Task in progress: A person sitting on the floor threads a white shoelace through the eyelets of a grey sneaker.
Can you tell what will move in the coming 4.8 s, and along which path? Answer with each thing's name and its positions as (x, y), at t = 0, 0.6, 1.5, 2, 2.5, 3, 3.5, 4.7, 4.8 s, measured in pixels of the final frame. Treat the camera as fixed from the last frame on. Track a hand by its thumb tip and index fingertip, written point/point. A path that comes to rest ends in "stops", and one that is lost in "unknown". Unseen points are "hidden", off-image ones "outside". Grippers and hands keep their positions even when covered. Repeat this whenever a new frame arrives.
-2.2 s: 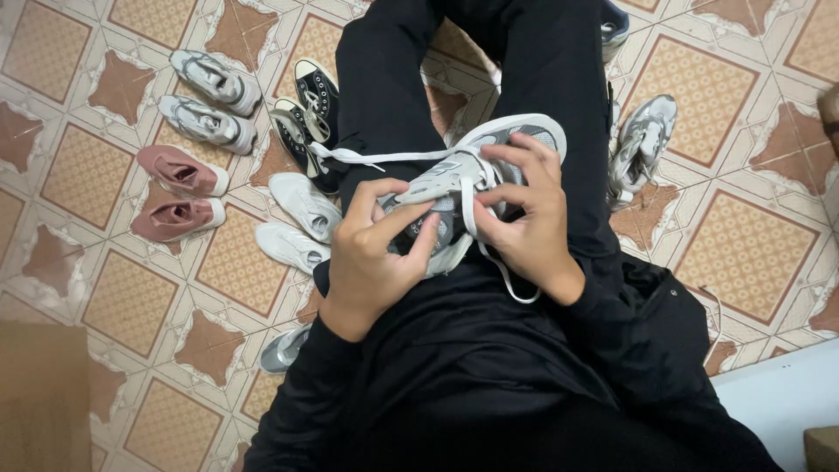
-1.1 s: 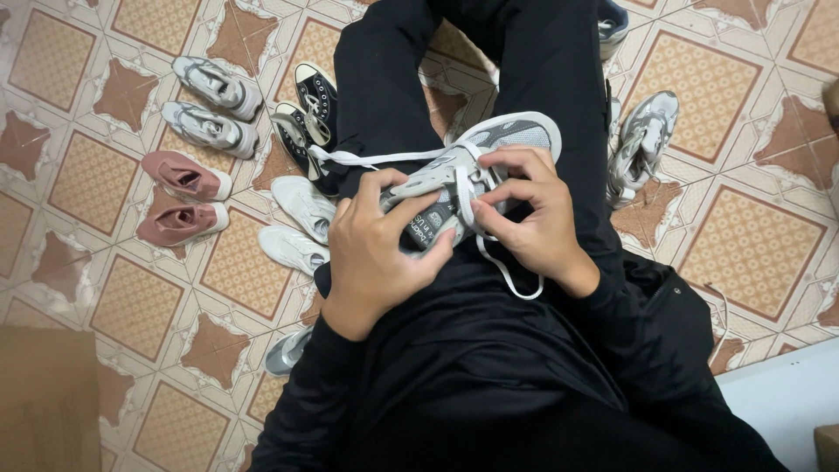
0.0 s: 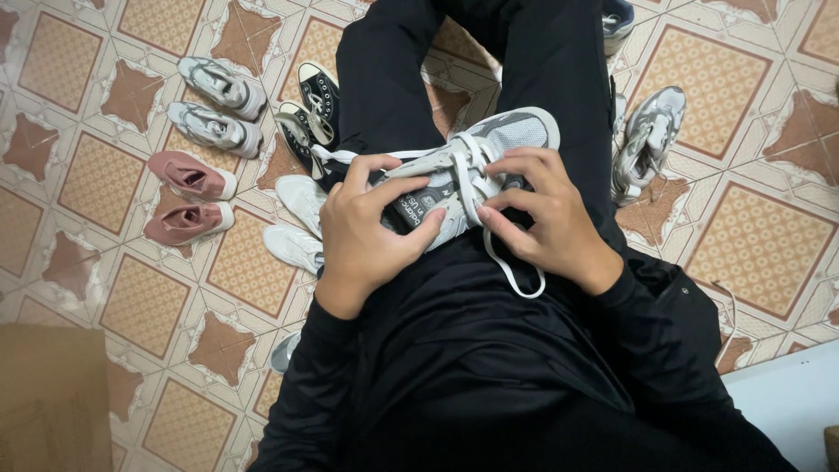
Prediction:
right hand: (480, 205)/(487, 207) (476, 225)/(500, 223) (460, 199)/(482, 207) (458, 200)/(482, 202) (463, 200)/(478, 202) (474, 205)/(486, 207) (487, 266)/(502, 258) (460, 232)/(473, 244) (461, 236)/(476, 247)

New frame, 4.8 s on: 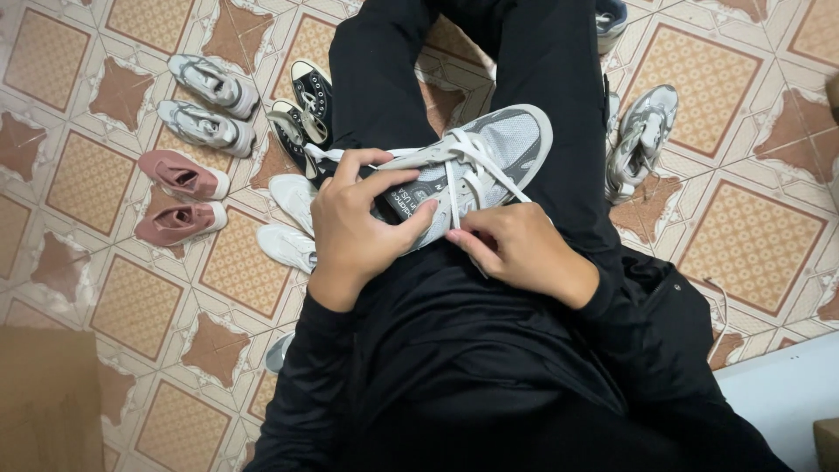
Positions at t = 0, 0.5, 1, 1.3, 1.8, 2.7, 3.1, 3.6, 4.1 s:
right hand: (455, 232)/(470, 243) (451, 288)/(467, 299) (445, 320)/(473, 334) (460, 257)/(464, 274) (453, 212)/(454, 217) (446, 190)/(456, 181) (449, 185)/(458, 187) (463, 186)/(463, 195) (477, 222)/(482, 235)

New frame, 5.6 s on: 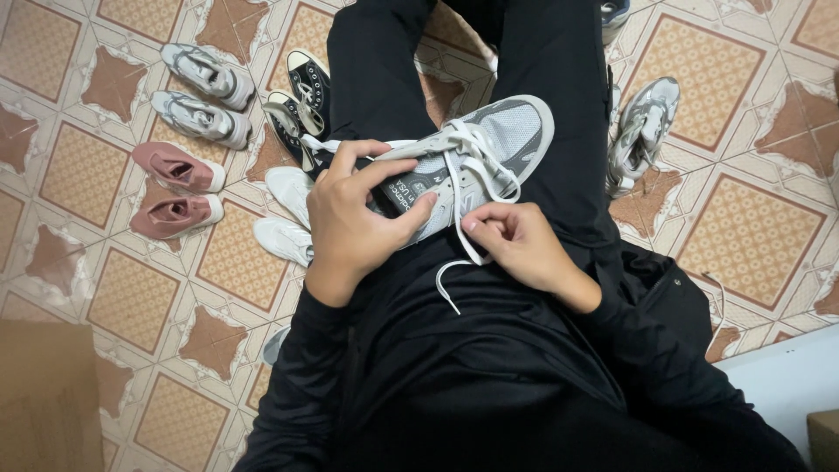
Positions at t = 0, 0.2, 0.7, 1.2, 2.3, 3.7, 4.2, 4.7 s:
white shoelace: (458, 197) (456, 197) (458, 198) (457, 198) (461, 201) (510, 168) (507, 161) (491, 182)
left hand: (430, 198)/(412, 163) (431, 199)/(413, 164) (429, 196)/(410, 160) (427, 199)/(410, 162) (449, 181)/(433, 174) (456, 151)/(458, 154) (464, 150)/(467, 150) (465, 166)/(465, 169)
right hand: (469, 227)/(461, 229) (459, 234)/(450, 241) (478, 264)/(479, 273) (467, 226)/(453, 233) (465, 221)/(462, 223) (523, 158)/(508, 179) (519, 153)/(500, 173) (498, 166)/(475, 182)

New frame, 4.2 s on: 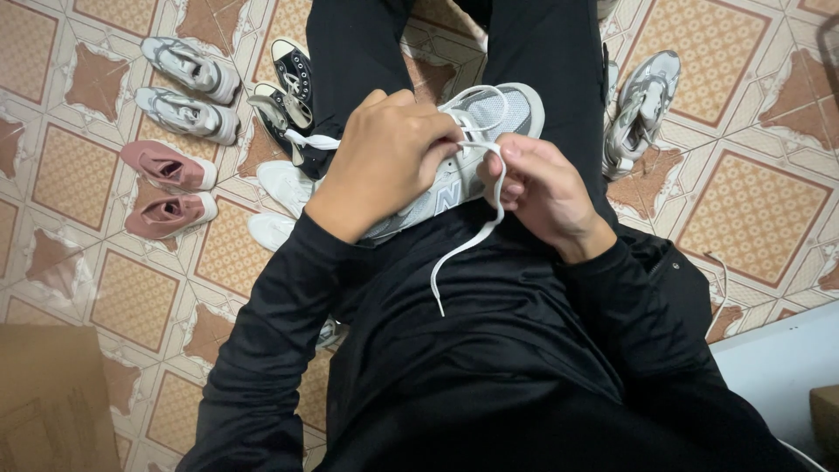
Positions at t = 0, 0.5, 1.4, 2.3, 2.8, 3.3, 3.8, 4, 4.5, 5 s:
white shoelace: (496, 152) (480, 175) (468, 171) (465, 190) (460, 192) (461, 195) (458, 190) (459, 195) (463, 201) (465, 206)
left hand: (451, 142)/(453, 142) (452, 159)/(452, 163) (441, 149)/(446, 145) (446, 164)/(441, 178) (446, 184)/(459, 200) (467, 205)/(473, 219) (443, 182)/(445, 161) (445, 176)/(448, 171) (462, 183)/(460, 194) (471, 209)/(473, 221)
right hand: (508, 143)/(489, 165) (487, 157)/(464, 175) (484, 177)/(486, 205) (474, 163)/(466, 200) (466, 177)/(458, 193) (458, 186)/(455, 184) (467, 210)/(468, 211) (469, 222)/(469, 221) (477, 163)/(465, 196) (457, 184)/(454, 194)

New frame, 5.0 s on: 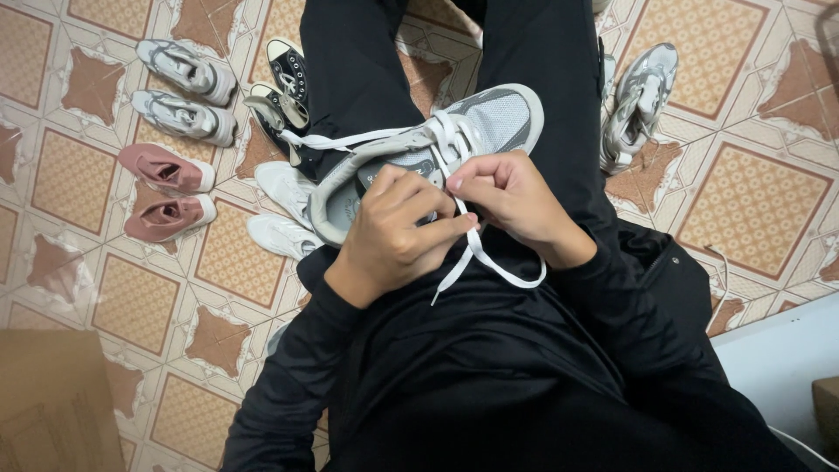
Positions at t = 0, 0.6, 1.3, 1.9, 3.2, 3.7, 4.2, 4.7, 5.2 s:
white shoelace: (463, 207) (459, 200) (468, 187) (461, 199) (473, 203) (504, 199) (425, 101) (408, 121) (418, 131)
left hand: (468, 211)/(470, 222) (434, 182)/(446, 188) (438, 156)/(441, 153) (437, 146)/(439, 158) (447, 169)/(450, 169) (422, 156)/(424, 145) (297, 99)/(323, 88) (268, 92)/(282, 105) (370, 147)/(385, 135)
right hand: (454, 185)/(452, 195) (464, 209)/(469, 221) (474, 200)/(480, 214) (464, 175)/(472, 211) (491, 249)/(505, 265) (637, 309)/(612, 305) (772, 242)/(772, 92) (489, 165)/(485, 130) (450, 160)/(425, 134)

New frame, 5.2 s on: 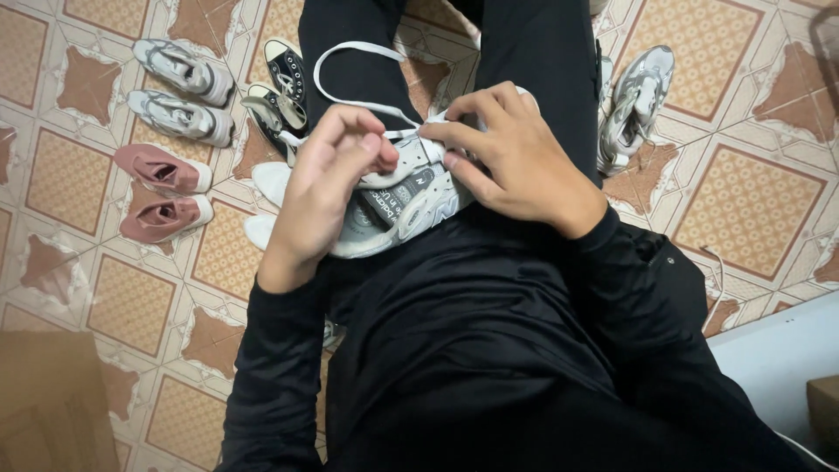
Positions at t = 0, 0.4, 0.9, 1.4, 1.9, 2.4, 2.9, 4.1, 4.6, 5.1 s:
white shoelace: (417, 128) (428, 130) (448, 134) (525, 148) (548, 170) (543, 166) (437, 154) (431, 175) (383, 153) (364, 139)
left hand: (369, 143)/(384, 132) (376, 144)/(374, 128) (383, 151)/(379, 133) (401, 152)/(397, 133) (513, 177)/(524, 128) (474, 150)/(488, 138) (392, 80)/(379, 60) (403, 104)/(378, 86) (277, 34)/(249, 29) (223, 26)/(208, 25)
right hand: (449, 158)/(424, 131) (454, 134)/(454, 116) (490, 161)/(517, 168) (788, 194)/(741, 213) (797, 250)/(751, 273) (750, 242)/(710, 268) (565, 246)/(541, 226) (520, 270)/(517, 272) (502, 265)/(494, 263) (499, 234)/(500, 226)

